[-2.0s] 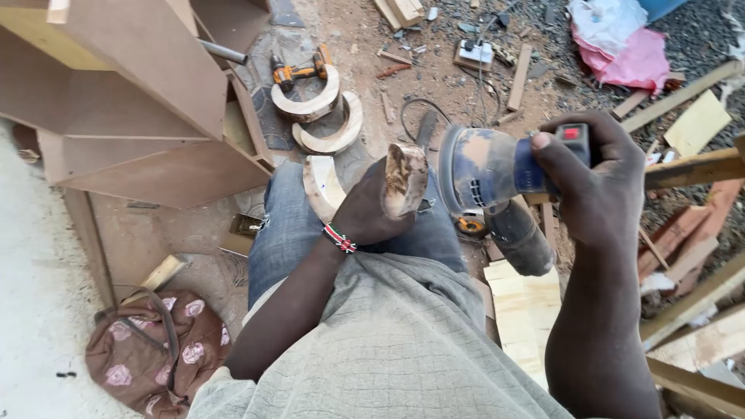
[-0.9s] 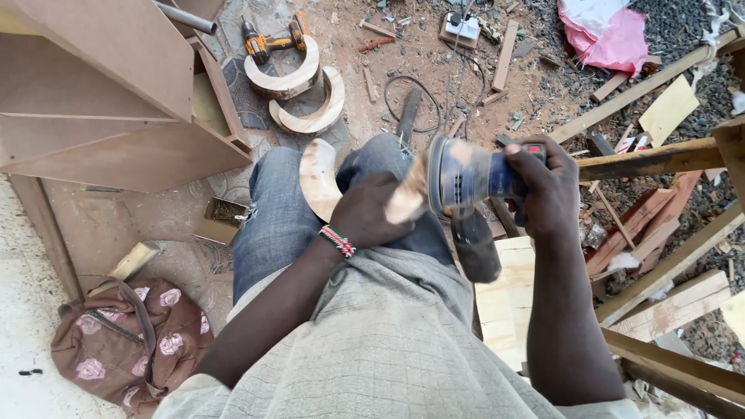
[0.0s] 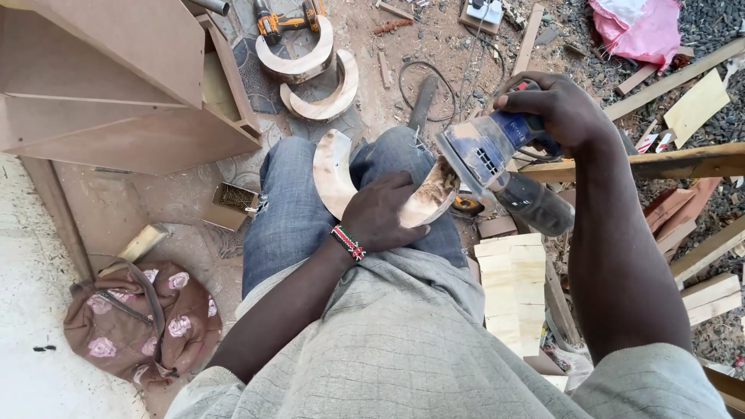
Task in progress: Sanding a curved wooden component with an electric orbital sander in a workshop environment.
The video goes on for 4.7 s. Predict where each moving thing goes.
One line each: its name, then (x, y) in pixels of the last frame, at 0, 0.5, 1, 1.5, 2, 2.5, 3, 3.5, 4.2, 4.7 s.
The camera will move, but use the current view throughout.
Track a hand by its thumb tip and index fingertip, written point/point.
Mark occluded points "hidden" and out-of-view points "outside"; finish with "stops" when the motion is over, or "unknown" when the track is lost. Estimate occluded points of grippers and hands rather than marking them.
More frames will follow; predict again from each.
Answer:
blue orbital sander: (494, 145) (493, 152) (492, 155) (495, 155) (498, 157) (501, 165) (496, 168) (498, 193) (502, 170) (503, 179)
right hand: (506, 103)/(504, 106) (528, 86)/(508, 111) (540, 90)/(521, 111) (552, 88)/(517, 108) (529, 123)/(529, 109) (540, 131)/(539, 116) (532, 143)/(529, 125) (536, 171)/(541, 157) (539, 143)/(535, 128) (546, 150)/(555, 142)

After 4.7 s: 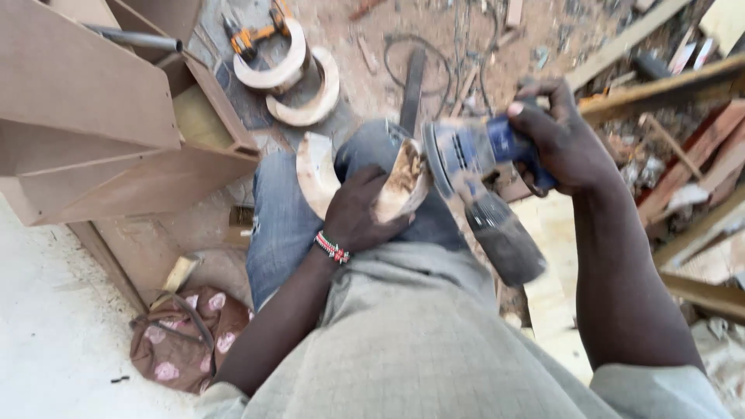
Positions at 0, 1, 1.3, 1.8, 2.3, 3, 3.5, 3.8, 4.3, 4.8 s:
blue orbital sander: (480, 149) (520, 179) (514, 184) (478, 177) (476, 175) (498, 160) (477, 164) (454, 165) (437, 181) (460, 158)
curved wooden piece: (390, 204) (393, 211) (339, 206) (338, 215) (343, 217) stops
left hand: (409, 218)/(399, 181) (416, 230)/(389, 196) (425, 246)/(408, 190) (435, 240)/(416, 190) (438, 235)/(419, 184) (443, 234)/(424, 185) (454, 234)/(417, 189) (458, 237)/(417, 189) (459, 236)/(416, 190) (459, 232)/(410, 193)
right hand: (518, 109)/(530, 96) (584, 159)/(588, 128) (579, 164)/(580, 123) (501, 157)/(502, 115) (511, 164)/(514, 97) (537, 134)/(547, 73) (482, 128)/(486, 94) (449, 122)/(437, 94) (410, 148)/(397, 117) (458, 119)/(449, 92)

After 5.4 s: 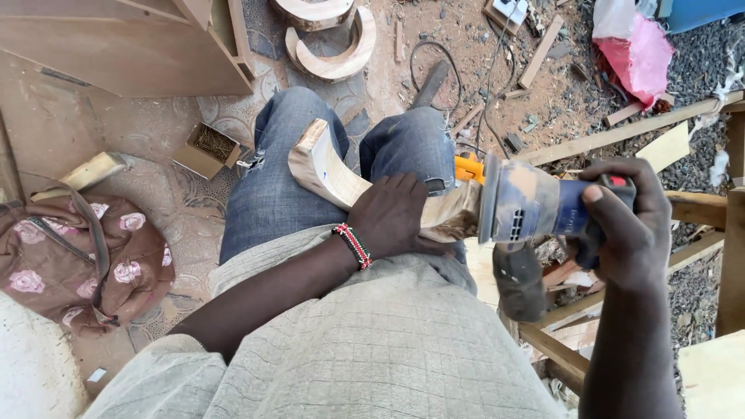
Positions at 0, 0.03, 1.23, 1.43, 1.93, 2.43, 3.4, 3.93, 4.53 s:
blue orbital sander: (540, 206) (542, 205) (506, 196) (499, 195) (527, 196) (537, 213) (531, 198) (534, 213) (557, 179)
curved wooden piece: (349, 192) (349, 191) (350, 187) (351, 188) (349, 187) (350, 190) (347, 186) (423, 201) (397, 193)
left hand: (451, 256)/(417, 196) (451, 256)/(417, 196) (446, 253)/(419, 191) (447, 254)/(416, 195) (448, 251)/(416, 194) (443, 250)/(419, 193) (435, 248)/(419, 195) (448, 216)/(448, 170) (403, 217)/(373, 178)
right hand: (591, 191)/(591, 175) (592, 195)/(592, 179) (535, 168)/(531, 132) (522, 160)/(517, 130) (567, 176)/(576, 156) (587, 206)/(577, 190) (571, 186)/(581, 167) (593, 219)/(587, 201) (606, 157)/(612, 148)

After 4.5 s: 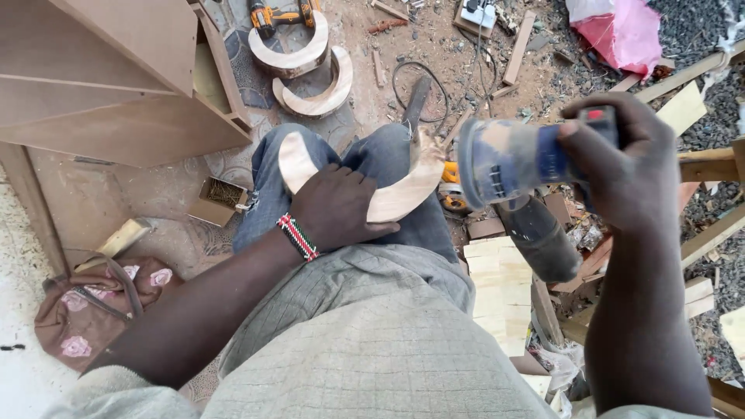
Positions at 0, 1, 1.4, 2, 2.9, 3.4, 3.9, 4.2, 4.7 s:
blue orbital sander: (526, 161) (444, 129) (440, 121) (435, 114) (441, 168) (458, 113) (467, 121) (473, 141) (463, 117)
left hand: (396, 226)/(362, 196) (398, 225)/(364, 195) (397, 226)/(364, 195) (397, 228)/(362, 196) (391, 225)/(357, 176) (397, 226)/(362, 184) stops
right hand: (564, 130)/(569, 122) (450, 95)/(460, 78) (446, 84)/(455, 69) (438, 73)/(448, 58) (451, 152)/(468, 141) (462, 77)/(480, 70) (476, 86)/(489, 72) (483, 112)/(496, 100) (473, 80)/(479, 65)

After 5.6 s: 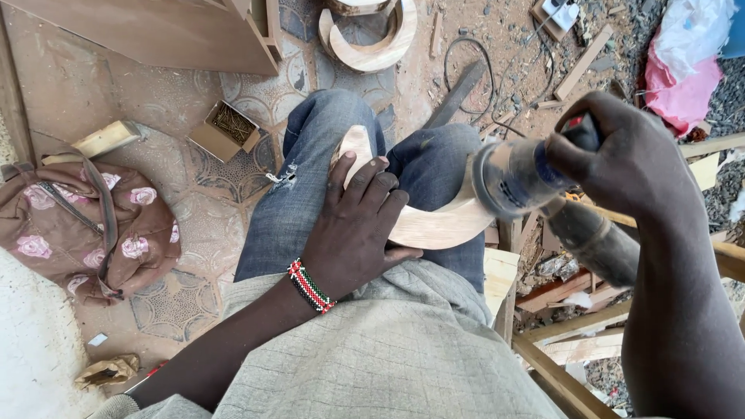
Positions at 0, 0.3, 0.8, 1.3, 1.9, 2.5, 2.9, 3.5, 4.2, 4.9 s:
blue orbital sander: (526, 172) (519, 182) (521, 167) (507, 204) (468, 222) (396, 205) (382, 169) (391, 148) (372, 181) (388, 193)
curved wooden piece: (414, 229) (413, 228) (413, 228) (404, 217) (401, 213) (372, 139) (418, 225) (421, 226) (417, 223) (408, 227)
left hand: (417, 255)/(401, 198) (417, 256)/(400, 198) (416, 256)/(402, 191) (352, 223)/(390, 126) (355, 118)/(366, 100) (345, 141)/(371, 113) (359, 141)/(373, 115) (359, 141)/(367, 99) (354, 142)/(364, 102) (349, 139)/(370, 114)
right hand: (557, 145)/(569, 131) (551, 157)/(569, 154) (555, 135)/(569, 126) (539, 186)/(560, 167) (489, 208)/(512, 192) (403, 188)/(435, 174) (393, 132)/(419, 113) (405, 98)/(421, 74) (387, 146)/(412, 132) (399, 174)/(429, 159)

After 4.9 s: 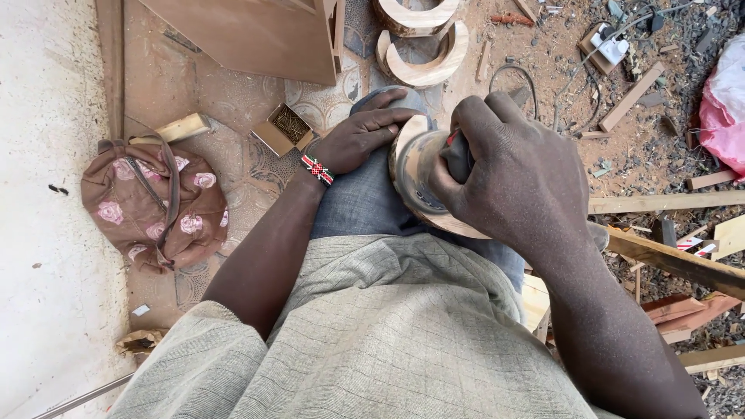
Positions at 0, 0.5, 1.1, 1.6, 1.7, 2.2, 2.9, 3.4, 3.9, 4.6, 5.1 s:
blue orbital sander: (431, 169) (437, 185) (463, 206) (496, 213) (501, 209) (540, 195) (552, 158) (535, 168) (530, 188) (470, 198) (470, 206)
curved wooden piece: (442, 221) (405, 152) (411, 185) (427, 203) (430, 205) (435, 207) (437, 208) (436, 205) (438, 203) (412, 178) (413, 181)
left hand: (394, 134)/(415, 114) (395, 120)/(414, 116) (402, 126)/(415, 113) (402, 124)/(416, 113) (401, 123)/(416, 112) (397, 121)/(415, 108) (398, 120)/(417, 111) (393, 118)/(427, 107) (410, 106)/(430, 106) (414, 96)/(424, 96) (413, 98)/(423, 98)
right hand: (443, 152)/(471, 137) (448, 171)/(475, 158) (475, 201)/(503, 183) (513, 205)/(543, 187) (521, 202)/(550, 189) (568, 175)/(595, 164) (584, 123)/(602, 103) (566, 136)/(586, 120) (558, 166)/(583, 153) (489, 178)/(514, 163) (492, 192)/(521, 176)

